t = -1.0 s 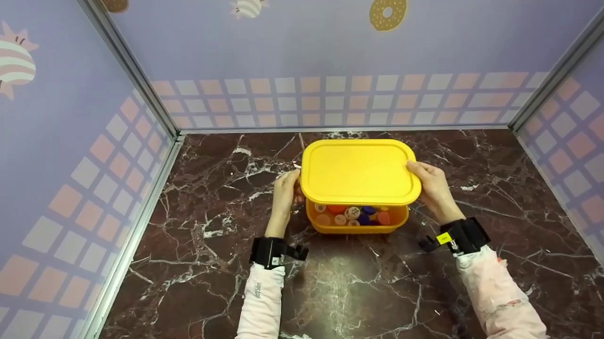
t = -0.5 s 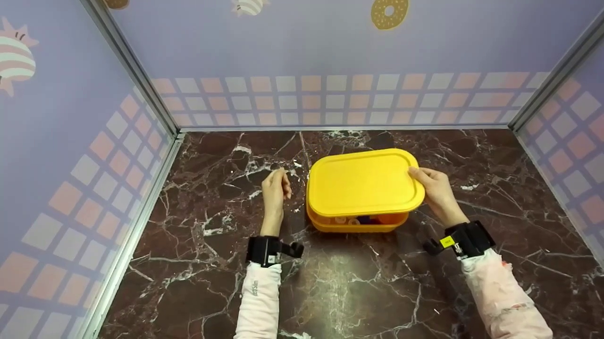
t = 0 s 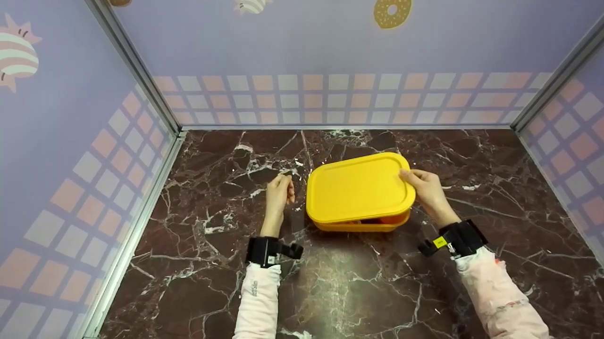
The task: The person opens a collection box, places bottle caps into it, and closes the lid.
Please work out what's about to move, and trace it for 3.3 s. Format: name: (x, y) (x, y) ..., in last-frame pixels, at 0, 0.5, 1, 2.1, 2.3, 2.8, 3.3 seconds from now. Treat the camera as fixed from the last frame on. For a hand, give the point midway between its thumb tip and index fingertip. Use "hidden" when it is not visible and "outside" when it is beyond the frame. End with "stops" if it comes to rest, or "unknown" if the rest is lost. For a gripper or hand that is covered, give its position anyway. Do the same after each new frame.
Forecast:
left hand: (288, 178) (290, 181) (292, 183) (292, 184) (294, 182) (308, 188) unknown
right hand: (397, 170) (398, 175) (401, 181) (405, 182) (405, 183) (400, 187) unknown

